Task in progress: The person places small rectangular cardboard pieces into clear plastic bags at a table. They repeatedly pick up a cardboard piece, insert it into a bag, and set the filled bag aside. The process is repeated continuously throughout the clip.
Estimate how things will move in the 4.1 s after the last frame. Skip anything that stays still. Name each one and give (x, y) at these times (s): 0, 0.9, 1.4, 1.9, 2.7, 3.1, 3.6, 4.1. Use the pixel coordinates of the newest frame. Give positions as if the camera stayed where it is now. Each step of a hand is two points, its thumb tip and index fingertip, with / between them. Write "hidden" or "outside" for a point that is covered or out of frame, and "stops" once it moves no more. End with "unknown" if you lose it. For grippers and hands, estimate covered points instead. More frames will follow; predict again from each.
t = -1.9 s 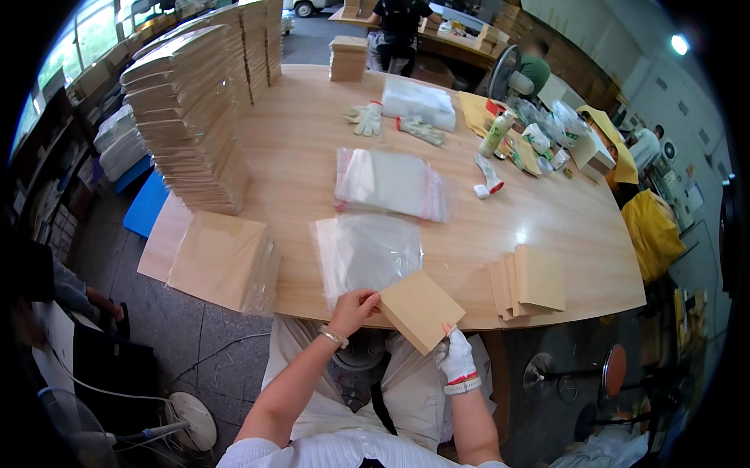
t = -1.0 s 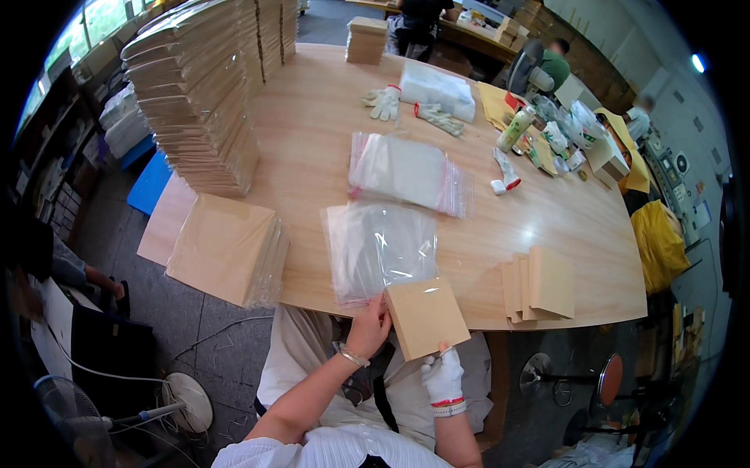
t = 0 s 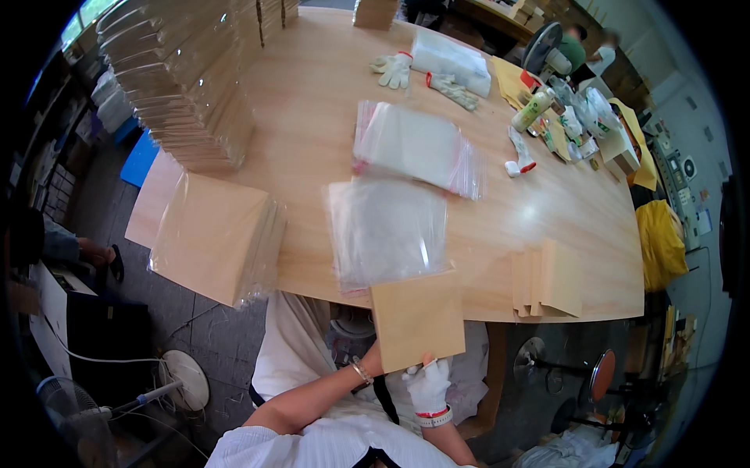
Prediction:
brown cardboard piece: (418, 321) (410, 282) (415, 283) (408, 283) (405, 294) (406, 295) (226, 230) (199, 235)
clear plastic bag: (409, 275) (410, 286) (414, 291) (406, 290) (405, 294) (406, 295) (226, 230) (199, 235)
left hand: (409, 353)/(412, 342) (397, 355)/(397, 344) (366, 340)/(375, 346) (355, 341)/(363, 338) (353, 310)/(353, 317) (361, 308)/(361, 306) (163, 252)/(166, 225) (105, 253)/(94, 230)
right hand: (429, 352)/(425, 347) (429, 331)/(416, 323) (397, 352)/(401, 348) (480, 382)/(479, 378) (440, 316)/(442, 325) (437, 316)/(443, 307) (284, 287)/(280, 260) (408, 297)/(400, 291)

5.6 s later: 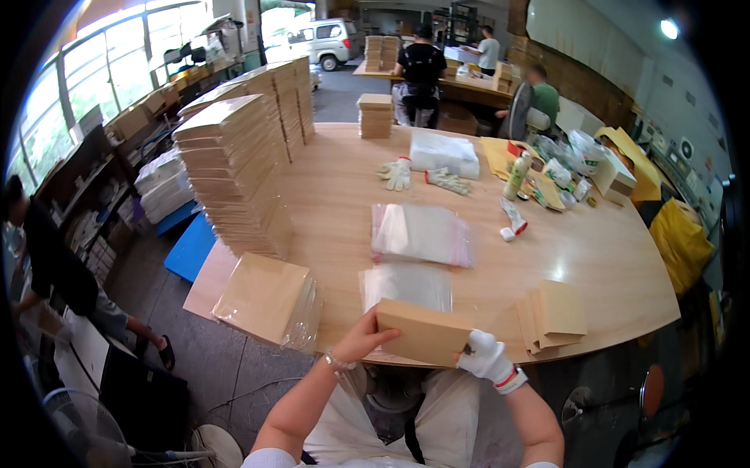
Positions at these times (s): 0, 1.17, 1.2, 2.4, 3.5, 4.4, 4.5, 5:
brown cardboard piece: (424, 332) (481, 377) (478, 379) (453, 338) (439, 388) (436, 343) stops
clear plastic bag: (405, 287) (407, 305) (406, 306) (407, 297) (432, 358) (434, 346) stops
left hand: (398, 327)/(389, 297) (404, 340)/(405, 335) (404, 338)/(404, 334) (409, 333)/(404, 328) (426, 401)/(429, 398) (418, 399)/(417, 390) (409, 396)/(412, 392) (389, 395)/(402, 401)
right hand: (455, 352)/(456, 339) (507, 382)/(505, 372) (506, 383)/(505, 372) (480, 351)/(480, 350) (451, 409)/(450, 403) (453, 386)/(446, 384) (439, 401)/(436, 401) (470, 398)/(470, 395)

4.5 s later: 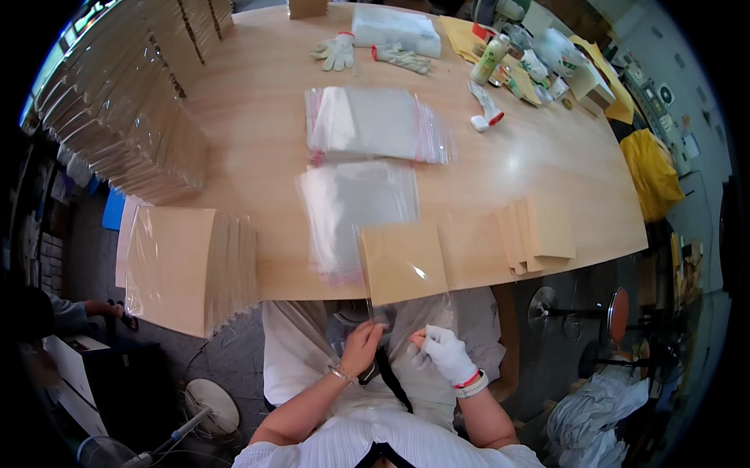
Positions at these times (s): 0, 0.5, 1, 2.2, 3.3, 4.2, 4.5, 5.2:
brown cardboard piece: (403, 263) (400, 262) (401, 264) (277, 259) (160, 261) stops
brown cardboard piece: (551, 227) (551, 227) (551, 227) (551, 227) (545, 226) (485, 289) (396, 267) (384, 268)
clear plastic bag: (404, 273) (400, 271) (401, 271) (277, 259) (160, 261) stops
left hand: (380, 328)/(382, 321) (357, 328)/(372, 334) (363, 329)/(372, 322) (208, 303)/(204, 279) (290, 360)/(291, 352) (466, 303)/(467, 272) (373, 296)/(366, 275) (360, 291)/(356, 271)
right hand: (417, 339)/(413, 336) (452, 330)/(451, 326) (442, 316)/(442, 310) (344, 304)/(340, 272) (546, 185)/(547, 185) (522, 269)/(536, 262) (500, 344)/(506, 337) (416, 282)/(421, 262)

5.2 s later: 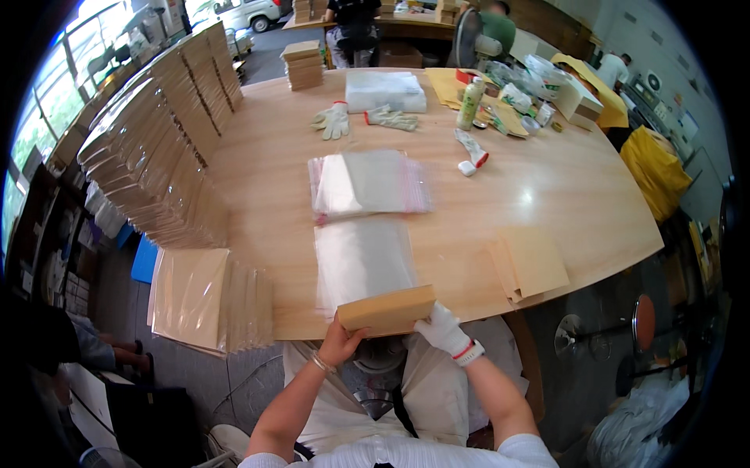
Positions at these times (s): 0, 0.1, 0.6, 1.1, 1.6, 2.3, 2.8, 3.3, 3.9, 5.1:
brown cardboard piece: (387, 311) (388, 307) (467, 324) (409, 343) (407, 303) (413, 303) (415, 341) (409, 350) (409, 348) (398, 298)
clear plastic bag: (364, 260) (364, 260) (364, 268) (366, 262) (359, 259) (361, 260) (385, 282) (390, 302) (398, 315) (400, 305)
left hand: (365, 332)/(361, 315) (379, 333)/(375, 317) (377, 315)/(375, 308) (367, 289)/(366, 287) (357, 297)/(355, 286) (372, 308)/(366, 303) (407, 346)/(405, 340) (402, 363)/(400, 359) (406, 371)/(404, 367) (383, 361)/(389, 361)
right hand: (417, 321)/(420, 303) (440, 313)/(444, 297) (497, 347)/(495, 330) (451, 344)/(444, 331) (449, 301)/(446, 303) (449, 319)/(445, 316) (446, 364)/(438, 363) (431, 377)/(426, 374) (429, 377)/(427, 373) (426, 368)/(425, 369)

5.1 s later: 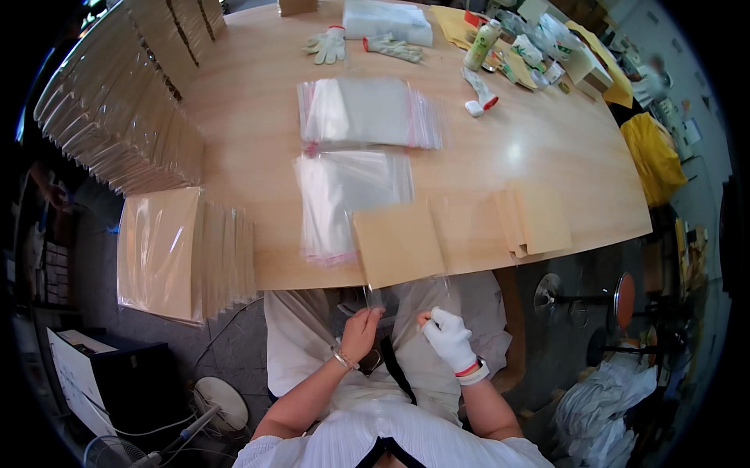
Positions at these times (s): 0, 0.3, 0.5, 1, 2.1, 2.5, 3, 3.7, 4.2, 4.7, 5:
brown cardboard piece: (398, 243) (398, 241) (392, 245) (396, 246) (392, 264) (144, 259) (148, 254) stops
brown cardboard piece: (543, 219) (543, 219) (543, 219) (543, 219) (543, 219) (543, 219) (543, 219) (551, 208) (374, 255) (379, 241) (382, 243)
clear plastic bag: (400, 250) (399, 250) (393, 254) (396, 254) (392, 264) (144, 259) (148, 254) stops
left hand: (376, 312)/(380, 311) (362, 313)/(376, 316) (354, 312)/(371, 314) (356, 314)/(365, 306) (353, 299)/(340, 277) (108, 283)/(113, 263) (87, 332)/(71, 322) (332, 321)/(338, 316) (349, 272)/(339, 242) (348, 262)/(338, 238) (347, 258)/(341, 230)
right hand: (424, 322)/(422, 322) (375, 322)/(379, 317) (453, 304)/(452, 307) (437, 295)/(439, 289) (429, 288)/(435, 263) (187, 291)/(175, 267) (496, 265)/(489, 272) (566, 234)/(566, 229) (419, 266)/(414, 242) (420, 249)/(417, 215) (420, 249)/(421, 234)

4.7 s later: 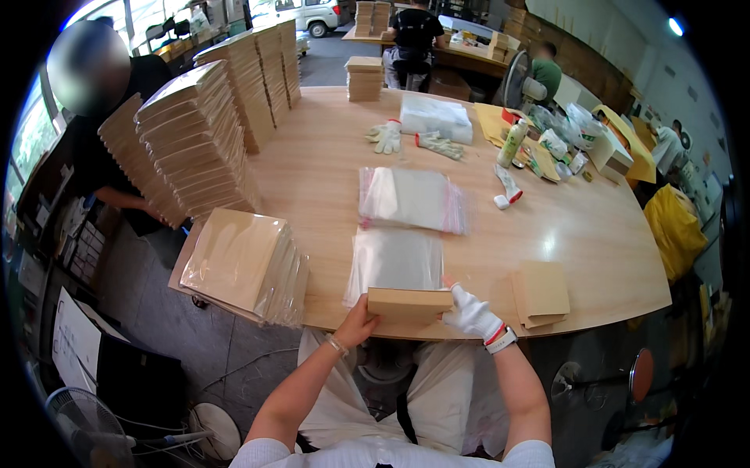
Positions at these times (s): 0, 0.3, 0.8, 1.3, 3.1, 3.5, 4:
brown cardboard piece: (410, 304) (412, 305) (462, 342) (429, 320) (433, 342) (425, 313) (421, 313)
clear plastic bag: (396, 261) (396, 261) (397, 272) (398, 266) (429, 325) (425, 315) (422, 320)
left hand: (382, 316)/(377, 296) (381, 313)/(380, 290) (395, 302)/(396, 297) (373, 295)/(371, 281) (417, 378)/(420, 375) (416, 377)/(417, 378) (404, 373)/(387, 348)
right hand: (442, 312)/(443, 284) (443, 312)/(445, 300) (498, 351)/(490, 342) (463, 329)/(457, 332) (442, 367)/(441, 363) (435, 349)/(432, 345) (458, 366)/(451, 357)

